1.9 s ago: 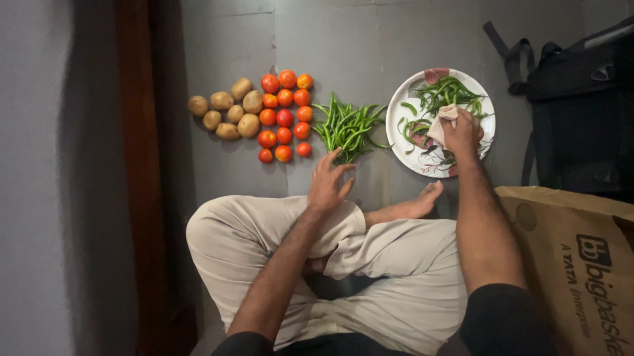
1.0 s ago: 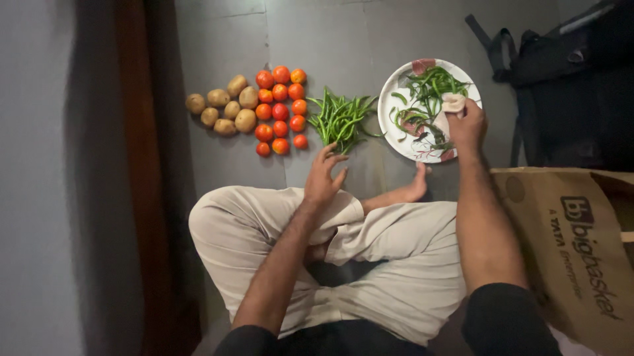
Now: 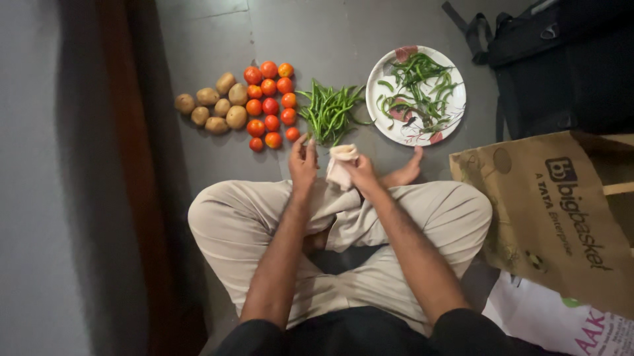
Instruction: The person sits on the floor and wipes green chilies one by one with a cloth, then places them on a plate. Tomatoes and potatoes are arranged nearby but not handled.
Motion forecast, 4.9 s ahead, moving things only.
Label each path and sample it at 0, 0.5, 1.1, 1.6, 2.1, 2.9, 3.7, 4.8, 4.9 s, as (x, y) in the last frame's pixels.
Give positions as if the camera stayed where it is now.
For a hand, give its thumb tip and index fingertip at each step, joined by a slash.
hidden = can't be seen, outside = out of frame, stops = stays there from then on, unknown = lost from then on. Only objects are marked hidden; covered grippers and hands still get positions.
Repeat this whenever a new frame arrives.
pale pink cloth: (341, 164) (340, 164) (343, 159) (350, 157) (343, 161) (349, 158) (357, 153) (346, 164) (346, 163)
green chili: hidden (334, 151) (348, 140) (357, 138) (350, 142) (356, 141) (341, 149) (335, 159) (335, 158)
left hand: (312, 143)/(311, 136) (332, 152)/(328, 146) (332, 159)/(332, 148) (339, 163)/(339, 159) (334, 160)/(333, 154) (338, 166)/(338, 159) (334, 156)/(332, 151) stops
right hand: (339, 160)/(338, 153) (341, 160)/(338, 153) (347, 156)/(345, 149) (353, 149)/(352, 145) (342, 156)/(343, 150) (347, 153)/(348, 148) (360, 146)/(362, 139) (350, 168)/(347, 153) (348, 168)/(344, 153)

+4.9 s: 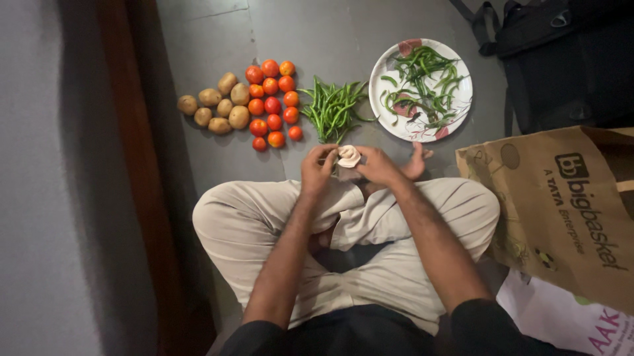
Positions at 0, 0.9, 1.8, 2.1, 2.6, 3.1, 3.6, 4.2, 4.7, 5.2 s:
pale pink cloth: (348, 160) (346, 165) (341, 157) (342, 158) (341, 162) (339, 163) (368, 135) (377, 131) (376, 129) (382, 130)
green chili: (337, 155) (335, 148) (325, 147) (328, 148) (330, 148) (327, 155) (348, 162) (326, 120) hidden hidden
left hand: (335, 153)/(335, 147) (337, 153)/(339, 149) (327, 149)/(324, 146) (327, 149)/(326, 145) (331, 151)/(329, 143) (321, 149)/(320, 146) (339, 171)/(340, 164) (334, 119)/(326, 111) (345, 175)/(347, 167) (344, 162)/(342, 156)
right hand: (350, 165)/(346, 150) (342, 167)/(339, 158) (341, 162)/(338, 146) (344, 161)/(344, 147) (340, 165)/(340, 151) (341, 168)/(340, 154) (367, 133)/(372, 122) (378, 125)/(383, 117) (378, 125)/(381, 117) (384, 126)/(386, 118)

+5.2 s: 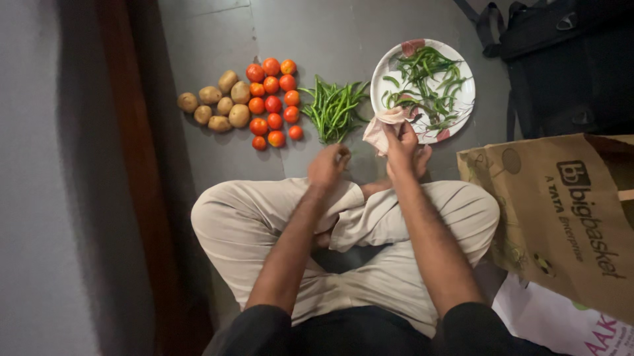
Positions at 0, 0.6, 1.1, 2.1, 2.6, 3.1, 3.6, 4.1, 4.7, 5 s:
pale pink cloth: (383, 128) (393, 123) (345, 148) (337, 161) (341, 159) stops
green chili: (344, 158) (327, 145) (334, 150) (323, 148) (330, 145) (329, 146) (332, 147) (335, 147) (333, 148) (328, 145)
left hand: (345, 159)/(343, 153) (326, 141)/(324, 135) (340, 155)/(338, 150) (313, 137)/(317, 138) (330, 147)/(329, 140) (321, 142)/(320, 138) (334, 148)/(331, 149) (333, 148)/(335, 148) (326, 145)/(328, 146) (313, 140)/(315, 139)
right hand: (386, 123)/(388, 115) (405, 120)/(404, 112) (345, 151)/(345, 139) (335, 163)/(339, 148) (338, 160)/(342, 148) (337, 161)/(339, 147) (341, 156)/(342, 144) (343, 154)/(344, 142) (339, 158)/(339, 146) (339, 159)/(339, 145)

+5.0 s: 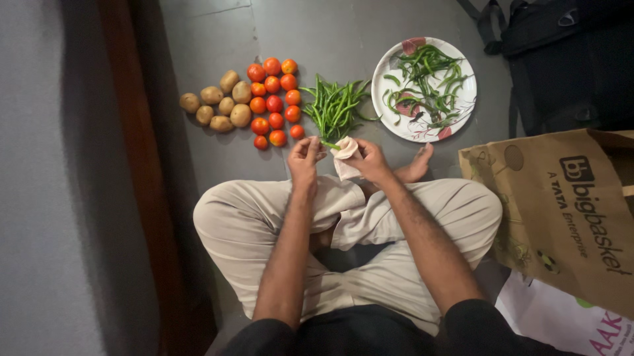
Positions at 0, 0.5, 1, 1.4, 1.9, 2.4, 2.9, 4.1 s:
pale pink cloth: (346, 156) (348, 159) (350, 158) (346, 162) (345, 157) (348, 153) (360, 144) (383, 133)
green chili: (331, 145) (337, 148) (337, 147) (334, 148) (331, 147) (333, 151) (348, 162) (333, 118)
left hand: (315, 140)/(318, 139) (325, 144)/(326, 142) (339, 152)/(338, 147) (330, 146)/(327, 145) (324, 140)/(316, 144) (323, 141)/(318, 143) (347, 165)/(346, 158) (343, 120)/(333, 119)
right hand: (341, 159)/(342, 145) (339, 163)/(342, 147) (342, 158)/(344, 148) (339, 163)/(338, 153) (341, 160)/(346, 149) (344, 156)/(347, 140) (359, 144)/(366, 132) (383, 125)/(390, 120)

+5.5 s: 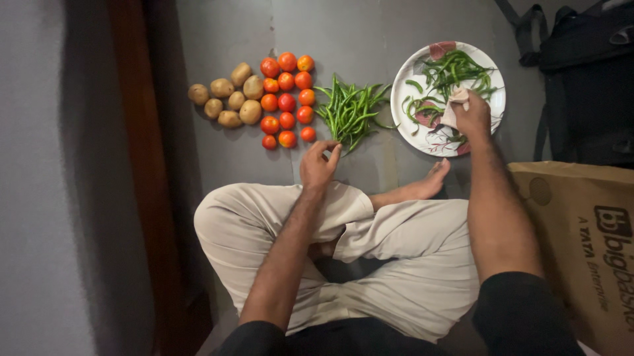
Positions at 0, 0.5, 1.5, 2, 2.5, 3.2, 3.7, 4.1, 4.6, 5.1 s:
pale pink cloth: (455, 106) (464, 95) (486, 119) (463, 112) (406, 134) (371, 144) (354, 158) (355, 157) (353, 160) (354, 166)
light green chili: hidden hidden hidden hidden (380, 136) (345, 161) (344, 148) stops
left hand: (340, 147)/(337, 144) (342, 151)/(339, 146) (343, 158)/(342, 153) (347, 160)/(345, 153) (349, 162)/(346, 142) (345, 156)/(346, 147) (343, 155)/(344, 149) (344, 157)/(345, 150) (334, 149)/(335, 143) (333, 151)/(334, 144)
right hand: (451, 102)/(460, 91) (459, 90)/(468, 85) (493, 106)/(498, 103) (462, 106)/(472, 102) (406, 129)/(416, 113) (371, 141)/(372, 132) (352, 160)/(354, 145) (353, 158)/(355, 144) (350, 159)/(351, 145) (348, 164)/(352, 148)

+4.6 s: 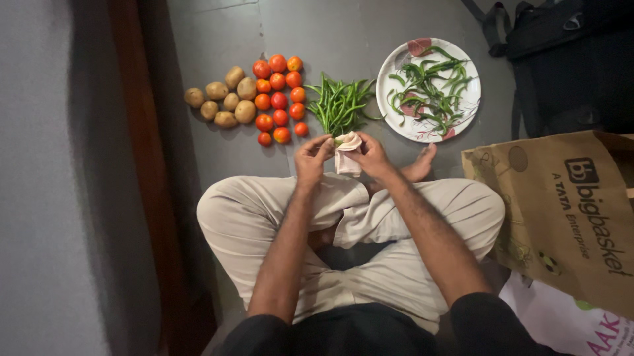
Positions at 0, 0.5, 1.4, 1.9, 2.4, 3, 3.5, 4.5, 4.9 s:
pale pink cloth: (348, 152) (349, 157) (354, 150) (351, 149) (355, 147) (347, 148) (361, 130) (345, 144) (353, 144)
light green chili: (337, 140) (337, 142) (340, 142) (337, 136) (313, 126) (340, 146) (342, 144) (340, 133) (343, 139)
left hand: (329, 142)/(330, 136) (328, 143)/(328, 137) (337, 147)/(335, 140) (328, 142)/(325, 135) (307, 135)/(304, 129) (334, 146)/(332, 139) (334, 147)/(330, 146) (332, 143)/(330, 149) (338, 149)/(333, 152)
right hand: (344, 151)/(345, 137) (343, 156)/(345, 140) (348, 147)/(349, 138) (345, 148)/(348, 136) (349, 145)/(353, 134) (345, 145)/(344, 138) (363, 129)/(359, 123) (347, 145)/(348, 132) (351, 142)/(352, 131)

